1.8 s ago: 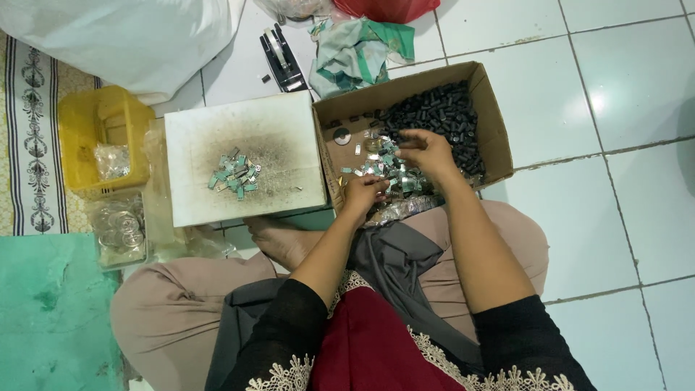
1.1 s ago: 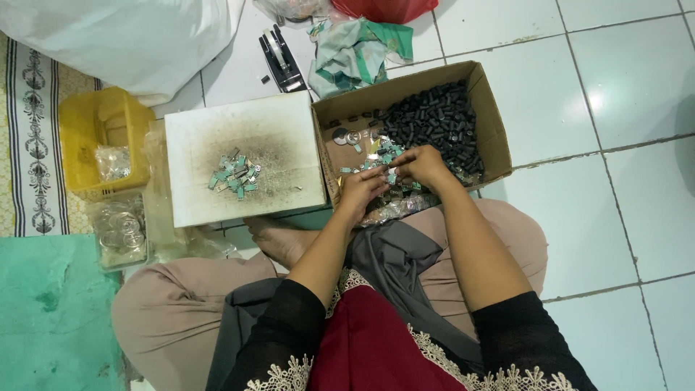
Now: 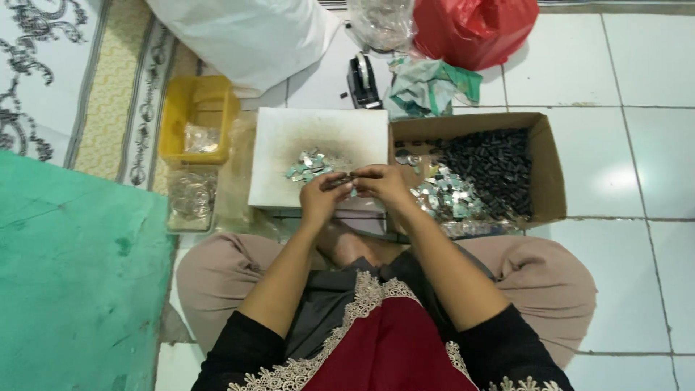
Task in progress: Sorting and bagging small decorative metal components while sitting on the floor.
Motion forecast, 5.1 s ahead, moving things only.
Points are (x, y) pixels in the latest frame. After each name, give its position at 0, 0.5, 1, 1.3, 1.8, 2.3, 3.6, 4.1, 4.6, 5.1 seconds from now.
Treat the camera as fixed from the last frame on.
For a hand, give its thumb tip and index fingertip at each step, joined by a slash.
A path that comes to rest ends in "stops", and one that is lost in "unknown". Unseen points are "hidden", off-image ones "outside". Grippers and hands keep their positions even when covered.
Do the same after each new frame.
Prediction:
handful of small silver and teal metal pieces: (352, 181) (306, 165) (311, 170) hidden hidden hidden hidden hidden hidden hidden
handful of small silver and teal metal pieces: hidden hidden hidden hidden hidden (440, 200) (444, 198) (441, 195) (442, 195) (411, 185)
left hand: (353, 185)/(343, 174) (298, 165)/(295, 151) (306, 166)/(304, 151) (352, 178)/(353, 166) (440, 208)/(447, 199) (439, 217)/(439, 201) (442, 201)/(438, 186) (436, 191)/(434, 183) (439, 193)/(435, 182) (409, 185)/(405, 170)
right hand: (352, 183)/(355, 173) (317, 164)/(316, 155) (343, 165)/(340, 153) (423, 181)/(420, 173) (456, 200)/(450, 195) (450, 202)/(448, 200) (445, 202)/(448, 192) (448, 195)/(447, 191) (448, 195)/(448, 191) (416, 188)/(420, 180)

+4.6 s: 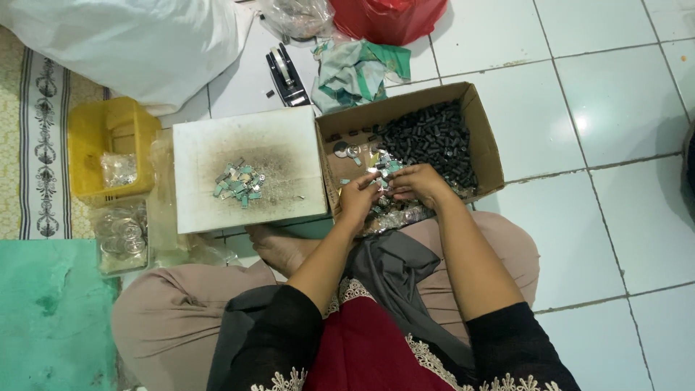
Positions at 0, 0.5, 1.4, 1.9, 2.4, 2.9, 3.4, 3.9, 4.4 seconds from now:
handful of small silver and teal metal pieces: (384, 184) (344, 182) (230, 179) (225, 183) hidden hidden hidden hidden hidden
left hand: (380, 182)/(376, 171) (343, 182)/(337, 167) (222, 188)/(214, 173) (209, 190)/(199, 171) (269, 194)/(268, 179) (386, 207)/(392, 196) (383, 209)/(388, 202) (384, 206)/(389, 199) (384, 193)/(383, 183)
right hand: (388, 184)/(390, 177) (349, 184)/(354, 174) (236, 187)/(235, 168) (244, 178)/(225, 162) (393, 177)/(384, 162) (403, 194)/(397, 188) (401, 201)/(403, 195) (401, 201)/(400, 197) (395, 193)/(394, 187)

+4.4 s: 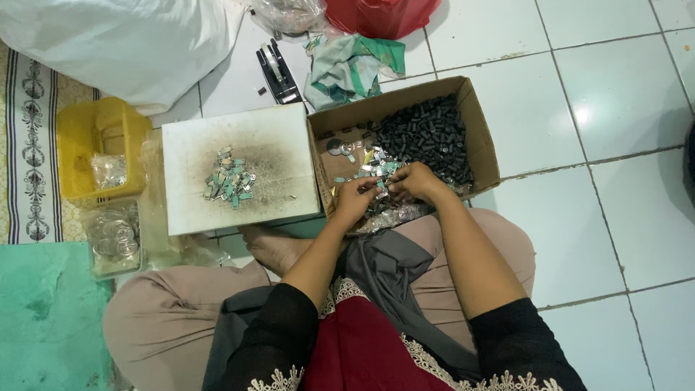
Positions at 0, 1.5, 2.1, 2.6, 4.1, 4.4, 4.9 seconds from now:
handful of small silver and teal metal pieces: (383, 187) (383, 184) (359, 185) (243, 187) hidden hidden hidden
left hand: (379, 189)/(377, 179) (373, 186)/(373, 173) (354, 187)/(350, 175) (236, 193)/(225, 181) (361, 202)/(367, 188) (348, 199)/(345, 176) (354, 209)/(353, 205)
right hand: (390, 189)/(389, 183) (389, 173)/(389, 178) (363, 184)/(366, 177) (242, 189)/(246, 181) (402, 194)/(395, 185) (373, 200)/(360, 181) (372, 209)/(364, 192)

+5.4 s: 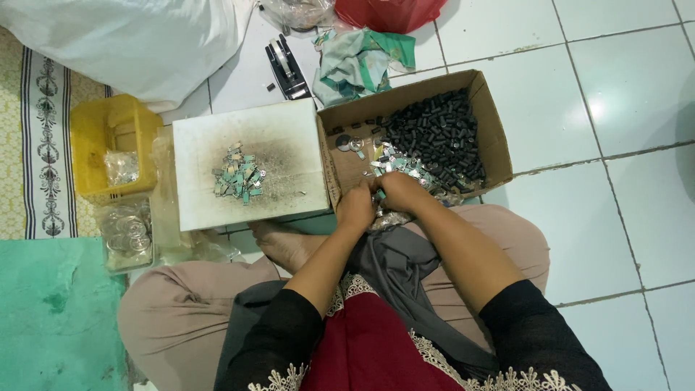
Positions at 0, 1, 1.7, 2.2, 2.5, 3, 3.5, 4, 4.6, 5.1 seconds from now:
handful of small silver and teal metal pieces: (378, 194) (385, 179) (381, 176) (351, 173) (270, 174) (242, 172) hidden hidden hidden hidden
left hand: (367, 202)/(365, 191) (386, 193)/(381, 178) (378, 184)/(378, 171) (347, 182)/(347, 168) (272, 186)/(266, 171) (236, 184)/(225, 163) (255, 187)/(254, 175) (365, 205)/(371, 193) stops
right hand: (382, 205)/(378, 190) (391, 179)/(387, 161) (390, 174)/(385, 162) (355, 173)/(357, 160) (274, 172)/(276, 156) (252, 164)/(243, 155) (338, 152)/(328, 144) (378, 199)/(368, 192) (380, 192)/(378, 182) (392, 184)/(392, 177)

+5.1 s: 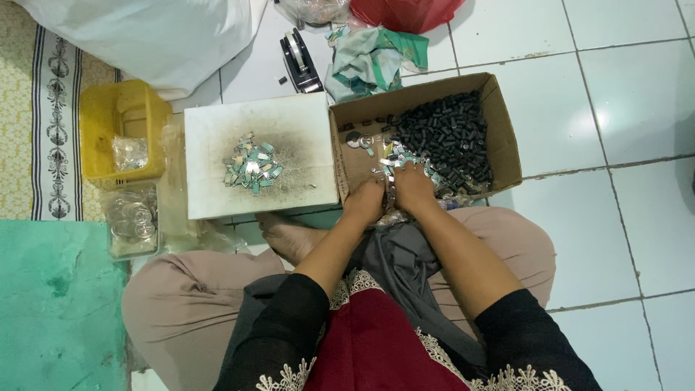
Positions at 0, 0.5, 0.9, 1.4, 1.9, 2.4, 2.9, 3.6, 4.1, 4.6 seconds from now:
handful of small silver and teal metal pieces: hidden (389, 192) (390, 185) (393, 179) (389, 173) (390, 178) (392, 178) (386, 182) (383, 177) (274, 174)
left hand: (376, 200)/(379, 189) (375, 201)/(374, 197) (379, 191)/(389, 183) (387, 179)/(388, 170) (392, 179)/(383, 162) (389, 177)/(385, 164) (388, 180)/(386, 169) (389, 183)/(388, 172) (382, 179)/(380, 166) (270, 178)/(263, 162)
right hand: (400, 184)/(400, 176) (400, 182)/(403, 187) (401, 184)/(398, 185) (397, 181)/(398, 173) (393, 181)/(392, 172) (395, 193)/(391, 176) (400, 191)/(396, 173) (402, 160)/(407, 147) (387, 179)/(386, 172) (279, 175)/(283, 168)

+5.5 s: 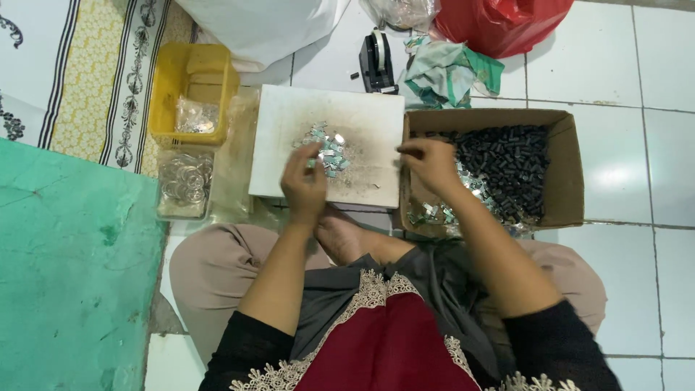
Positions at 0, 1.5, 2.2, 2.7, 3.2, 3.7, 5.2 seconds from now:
handful of small silver and teal metal pieces: hidden (448, 205) (451, 192) (453, 191) (453, 191) (451, 189) (401, 178)
left hand: (320, 160)/(323, 144) (441, 212)/(447, 200) (447, 192)/(444, 186) (452, 190)/(446, 180) (452, 192)/(447, 179) (449, 190)/(444, 179) (402, 183)/(395, 168)
right hand: (405, 154)/(400, 144) (461, 204)/(457, 200) (457, 193)/(454, 192) (461, 189)/(457, 185) (460, 191)/(457, 185) (459, 189)/(458, 183) (404, 180)/(406, 169)

